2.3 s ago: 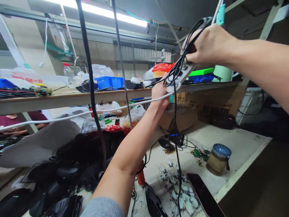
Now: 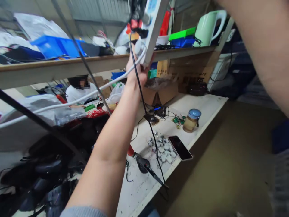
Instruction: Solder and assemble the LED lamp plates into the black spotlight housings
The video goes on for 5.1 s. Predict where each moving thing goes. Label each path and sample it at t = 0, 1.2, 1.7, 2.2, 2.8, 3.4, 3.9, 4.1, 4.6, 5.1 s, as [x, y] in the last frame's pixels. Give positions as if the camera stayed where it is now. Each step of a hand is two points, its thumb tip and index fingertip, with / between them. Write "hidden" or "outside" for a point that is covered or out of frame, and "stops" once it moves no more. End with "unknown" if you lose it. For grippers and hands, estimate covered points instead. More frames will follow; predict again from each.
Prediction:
white power strip: [152, 27] [155, 13] [155, 13] hidden hidden hidden hidden hidden hidden hidden
bundled black power cord: hidden outside [188, 110] outside outside outside outside outside outside outside
black spotlight housing half: hidden [111, 45] [107, 58] outside outside outside outside outside stops
round LED lamp plate with wires: hidden hidden [124, 39] outside outside outside outside outside outside outside
left hand: [136, 46]/[144, 42] [107, 51]/[99, 34] [122, 88]/outside outside outside outside outside outside outside outside

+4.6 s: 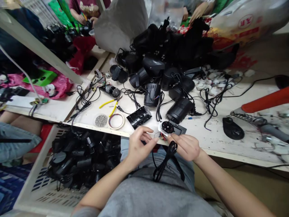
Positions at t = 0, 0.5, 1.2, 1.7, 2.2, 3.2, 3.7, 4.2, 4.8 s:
bundled black power cord: [166, 159] [170, 166] [171, 168] [178, 166] [179, 162] [180, 159] [188, 157] [195, 143] [197, 144]
round LED lamp plate with wires: [167, 128] [172, 131] [175, 132] [180, 132] [175, 131] stops
left hand: [156, 136]/[152, 132] [175, 141]/[167, 142] [168, 138]/[169, 140] [173, 144]/[172, 138] [165, 140]/[167, 141] unknown
right hand: [170, 141]/[169, 141] [176, 147]/[177, 150] [177, 146]/[179, 150] [183, 147]/[182, 149] [183, 143]/[179, 141] [184, 141]/[179, 139] [189, 142]/[188, 140] [204, 135]/[200, 130] [215, 140]/[205, 127]

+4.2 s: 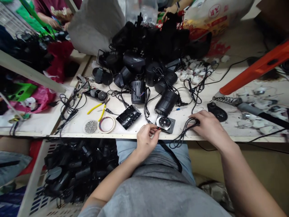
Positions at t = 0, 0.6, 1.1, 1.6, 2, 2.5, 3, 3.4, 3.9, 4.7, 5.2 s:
grey and black soldering iron: [260, 114] [260, 114] [260, 114] [260, 114] [260, 114] [269, 114] [241, 136] [211, 160] [207, 158] [203, 159] [205, 161]
right hand: [193, 123]/[189, 119] [201, 126]/[191, 116] [164, 127]/[166, 112] [165, 128]/[165, 113] [192, 118]/[196, 108] [249, 109]/[262, 104] unknown

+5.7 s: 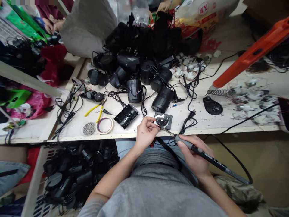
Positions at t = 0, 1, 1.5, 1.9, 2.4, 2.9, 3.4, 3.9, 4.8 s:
grey and black soldering iron: [202, 153] [207, 153] [174, 132] [175, 129] stops
left hand: [158, 128]/[155, 121] [160, 128]/[155, 121] [158, 129]/[155, 121] [155, 130]/[152, 122] [158, 131]/[161, 130] [159, 130]/[162, 128] [159, 130]/[163, 129] [161, 127]/[158, 126] [158, 125]/[157, 128]
right hand: [180, 140]/[178, 138] [190, 142]/[194, 135] [164, 127]/[164, 119] [165, 125]/[165, 116] [165, 125]/[165, 116] [165, 124]/[166, 115] [166, 124]/[166, 115] [167, 124]/[166, 114] [165, 125]/[164, 117]

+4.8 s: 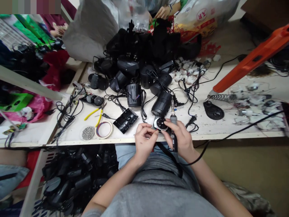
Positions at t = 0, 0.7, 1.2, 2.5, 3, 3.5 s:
grey and black soldering iron: [174, 134] [177, 133] [178, 132] [174, 136] [216, 159] [206, 161]
right hand: [164, 130]/[164, 122] [165, 129]/[166, 120] [166, 128]/[168, 119] [164, 132]/[163, 123] [208, 155]/[197, 144] [186, 148]/[179, 144]

